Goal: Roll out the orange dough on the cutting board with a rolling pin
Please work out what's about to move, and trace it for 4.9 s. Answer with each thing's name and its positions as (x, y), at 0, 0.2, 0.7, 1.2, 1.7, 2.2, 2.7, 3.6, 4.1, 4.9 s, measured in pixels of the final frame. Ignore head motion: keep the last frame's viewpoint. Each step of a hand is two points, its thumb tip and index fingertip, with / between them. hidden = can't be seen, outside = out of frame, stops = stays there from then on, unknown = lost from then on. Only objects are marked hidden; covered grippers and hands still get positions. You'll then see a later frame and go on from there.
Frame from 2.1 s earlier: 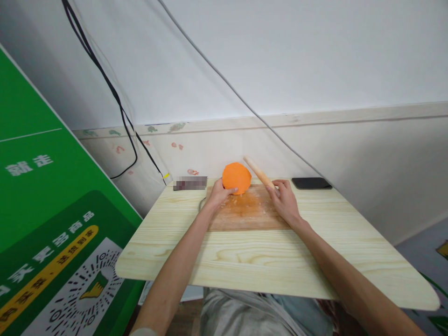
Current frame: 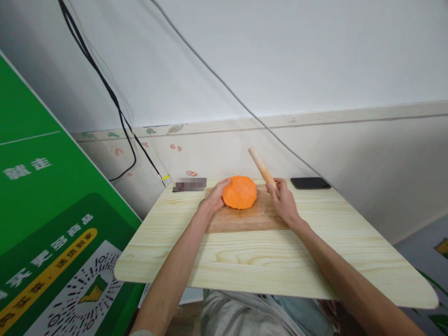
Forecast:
orange dough disc: (240, 192) (244, 199) (245, 199) (247, 199) (248, 207) stops
wooden rolling pin: (264, 172) (260, 177) (255, 181) (275, 172) (260, 177) (253, 180) (249, 196) (248, 194) stops
left hand: (235, 179)/(238, 182) (240, 182)/(240, 185) (243, 193)/(240, 184) (239, 201)/(239, 195) (240, 214)/(249, 200) (229, 191)/(234, 190) (226, 186)/(232, 188) (228, 182)/(232, 188) (229, 186)/(235, 188) (227, 186)/(227, 190)
right hand: (267, 184)/(270, 182) (263, 186)/(265, 186) (258, 193)/(262, 192) (267, 183)/(271, 182) (262, 189)/(263, 187) (259, 190)/(260, 188) (255, 196)/(252, 194) (260, 186)/(260, 190) (262, 186)/(264, 196) (258, 184)/(256, 181)

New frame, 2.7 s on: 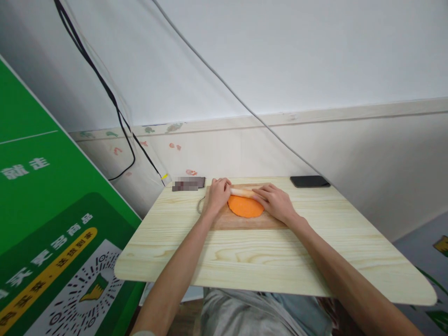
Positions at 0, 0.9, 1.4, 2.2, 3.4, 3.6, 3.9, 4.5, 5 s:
right hand: (255, 194)/(252, 192) (260, 185)/(259, 188) (262, 185)/(264, 194) (257, 182)/(256, 179) (261, 191)/(259, 189) (259, 194)/(259, 186) (251, 209)/(261, 193) (260, 189)/(257, 188) (250, 212)/(259, 194)

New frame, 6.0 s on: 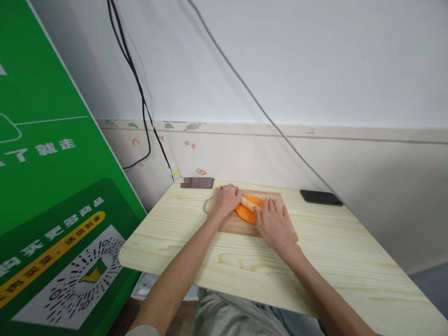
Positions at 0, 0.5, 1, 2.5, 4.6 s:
right hand: (257, 207)/(263, 200) (255, 209)/(261, 198) (264, 197)/(262, 197) unknown

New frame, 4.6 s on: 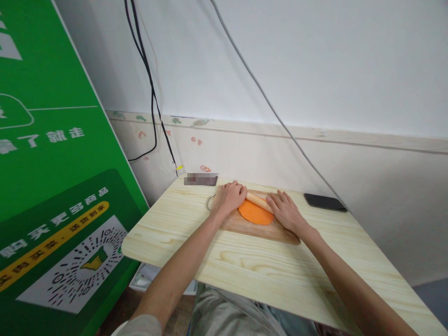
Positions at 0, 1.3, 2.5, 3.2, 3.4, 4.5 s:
wooden rolling pin: (257, 201) (258, 201) (256, 200) (257, 203) (258, 202) (257, 210)
left hand: (243, 186)/(243, 193) (244, 188)/(243, 194) (241, 183)/(240, 193) (246, 189)/(243, 198) (244, 189)/(245, 192) (249, 213)/(248, 199)
right hand: (268, 203)/(264, 198) (271, 197)/(267, 199) (266, 203)/(264, 200) (272, 195)/(270, 197) (274, 196)/(271, 195) (276, 201)/(273, 206)

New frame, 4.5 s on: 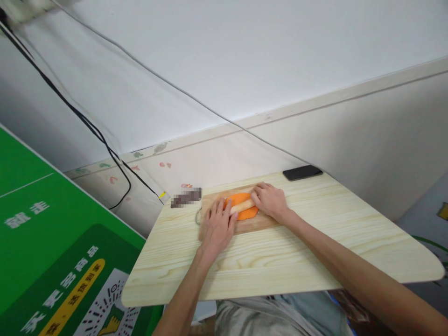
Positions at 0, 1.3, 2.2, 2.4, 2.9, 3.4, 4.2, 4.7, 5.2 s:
left hand: (234, 212)/(231, 200) (231, 209)/(228, 199) (228, 200)/(228, 200) (230, 204)/(227, 196) (226, 194)/(228, 195) (227, 195)/(229, 194) (228, 192)/(229, 192) (228, 195)/(230, 193) (229, 196)/(230, 194)

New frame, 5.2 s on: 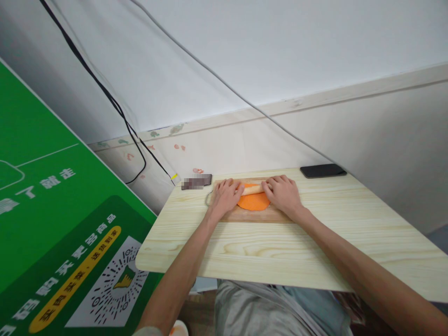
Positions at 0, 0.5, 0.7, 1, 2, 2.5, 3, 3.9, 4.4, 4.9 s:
left hand: (241, 186)/(241, 184) (241, 183)/(241, 182) (242, 187)/(242, 185) (243, 189)/(242, 185) (244, 191)/(241, 184) (237, 179)/(238, 180) (236, 182)/(236, 183) (237, 189)/(240, 188) (239, 190)/(242, 190) (242, 198)/(242, 185)

